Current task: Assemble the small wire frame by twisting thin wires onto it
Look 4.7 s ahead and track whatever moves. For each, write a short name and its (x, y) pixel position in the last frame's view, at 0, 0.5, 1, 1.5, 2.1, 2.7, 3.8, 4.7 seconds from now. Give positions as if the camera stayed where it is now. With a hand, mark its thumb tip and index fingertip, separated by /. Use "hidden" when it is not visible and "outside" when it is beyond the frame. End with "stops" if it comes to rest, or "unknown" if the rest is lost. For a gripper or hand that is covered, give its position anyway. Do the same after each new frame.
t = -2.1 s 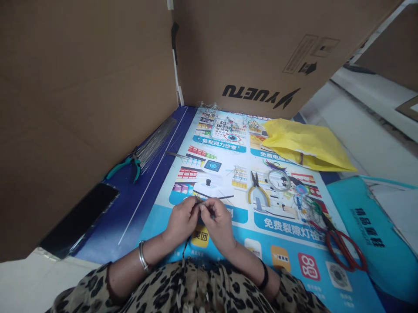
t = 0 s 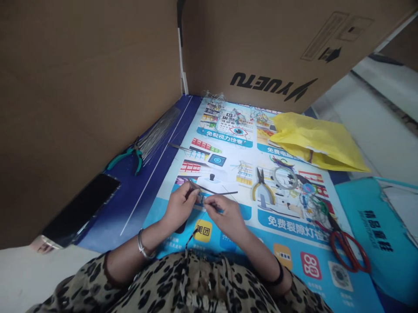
bundle of short thin wires: (193, 189) (202, 194) (208, 197) (207, 195) (204, 193) (205, 195) (206, 197) (204, 199)
left hand: (197, 192)/(199, 194) (203, 198)/(205, 201) (205, 199)/(207, 199) (202, 198)/(204, 200) (201, 199)/(204, 199) (203, 199)/(208, 199) (203, 200)/(207, 202) (204, 195)/(208, 198)
right hand: (208, 206)/(204, 206) (210, 202)/(207, 204) (209, 202)/(205, 205) (218, 199)/(212, 197) (211, 199)/(208, 203) (209, 198)/(208, 198) (212, 191)/(206, 187) (235, 195)/(231, 195)

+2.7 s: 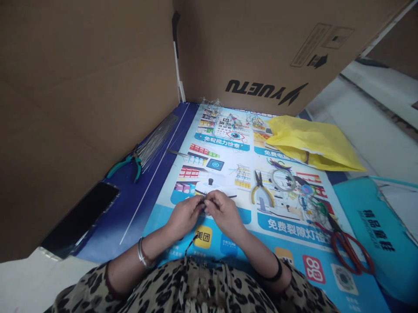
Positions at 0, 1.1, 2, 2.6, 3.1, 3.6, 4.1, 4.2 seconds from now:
bundle of short thin wires: (204, 200) (205, 202) (203, 204) (204, 200) (196, 197) (192, 193) (206, 196) (207, 197)
left hand: (202, 205)/(207, 204) (202, 205)/(206, 207) (203, 200)/(207, 203) (203, 201)/(208, 201) (201, 195)/(203, 200) (197, 193)/(200, 198) (208, 200)/(207, 206) (209, 200)/(206, 206)
right hand: (208, 203)/(206, 203) (211, 195)/(205, 192) (234, 199)/(231, 199) (210, 203)/(205, 204) (208, 225)/(204, 226) (191, 226)/(191, 230) (213, 203)/(210, 205) (212, 203)/(209, 205)

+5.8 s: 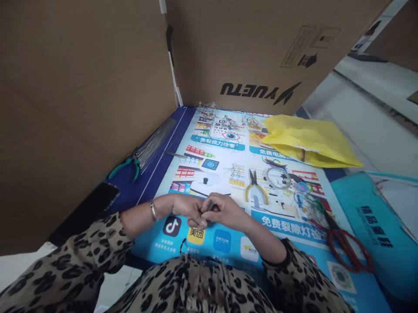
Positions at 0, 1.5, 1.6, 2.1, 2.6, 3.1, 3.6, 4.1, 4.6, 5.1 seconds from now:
bundle of short thin wires: (206, 210) (211, 195) (212, 195) (211, 200) (211, 211) (211, 216) (211, 215) (206, 215) stops
left hand: (207, 228)/(198, 229) (212, 199)/(218, 193) (210, 200)/(218, 193) (198, 201)/(202, 200) (200, 206)/(201, 211) (200, 217)/(203, 209) (201, 206)/(201, 205) (215, 187)/(214, 189) (223, 171)/(223, 174) (225, 168)/(228, 171)
right hand: (202, 217)/(204, 213) (215, 197)/(210, 190) (215, 198)/(211, 190) (213, 209)/(209, 197) (216, 208)/(216, 213) (221, 213)/(225, 218) (225, 212)/(226, 215) (233, 190)/(230, 193) (239, 175)/(233, 176) (234, 170)/(233, 171)

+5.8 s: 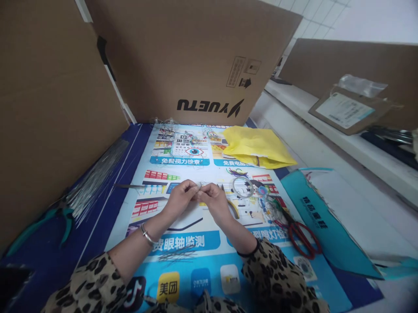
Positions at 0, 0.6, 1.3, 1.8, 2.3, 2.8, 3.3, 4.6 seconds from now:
yellow-handled pliers: (224, 195) (224, 196) (213, 192) (205, 191) (203, 192) stops
small wire frame: (200, 189) (194, 185) (189, 181) (187, 183) (186, 184) (189, 186) stops
left hand: (198, 189)/(197, 192) (187, 176)/(183, 180) (186, 175)/(187, 179) (188, 176)/(187, 180) (187, 177)/(187, 182) (189, 178)/(189, 183) stops
right hand: (200, 192)/(201, 193) (223, 210)/(224, 197) (210, 196)/(212, 191) (206, 194)/(204, 187) (207, 194)/(204, 186) stops

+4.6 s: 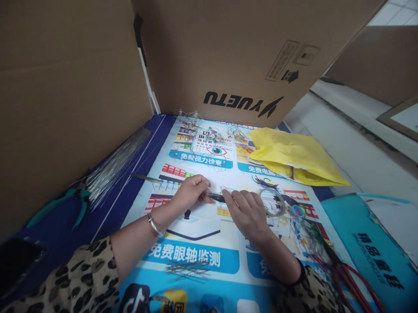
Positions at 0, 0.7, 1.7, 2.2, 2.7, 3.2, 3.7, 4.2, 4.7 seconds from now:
yellow-handled pliers: (221, 198) (218, 199) (228, 209) (232, 199) (229, 200) (226, 203) (236, 192) (241, 190) (243, 190)
small wire frame: (209, 190) (209, 190) (219, 197) (216, 189) (217, 191) (218, 191) hidden hidden hidden
left hand: (211, 182)/(210, 187) (212, 184)/(210, 190) (216, 197)/(215, 204) (213, 187)/(216, 189) (215, 190)/(218, 191) (215, 190)/(219, 192) (207, 170)/(213, 169) (213, 164)/(214, 166) (215, 152)/(210, 158)
right hand: (230, 202)/(222, 192) (226, 201)/(219, 193) (228, 214)/(225, 212) (230, 205)/(227, 200) (227, 207)/(225, 204) (226, 206)/(222, 204) (233, 193)/(231, 191) (237, 191)/(234, 188) (238, 191)/(235, 188)

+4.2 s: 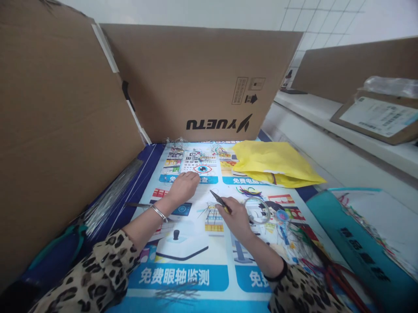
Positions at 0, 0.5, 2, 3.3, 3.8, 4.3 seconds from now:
cluster of bent wire frames: (195, 173) (195, 180) (171, 233) (173, 237) stops
left hand: (197, 183)/(199, 184) (193, 173)/(191, 178) (167, 238)/(165, 235) (159, 237)/(170, 223) (172, 224)/(169, 213) (158, 218)/(158, 217)

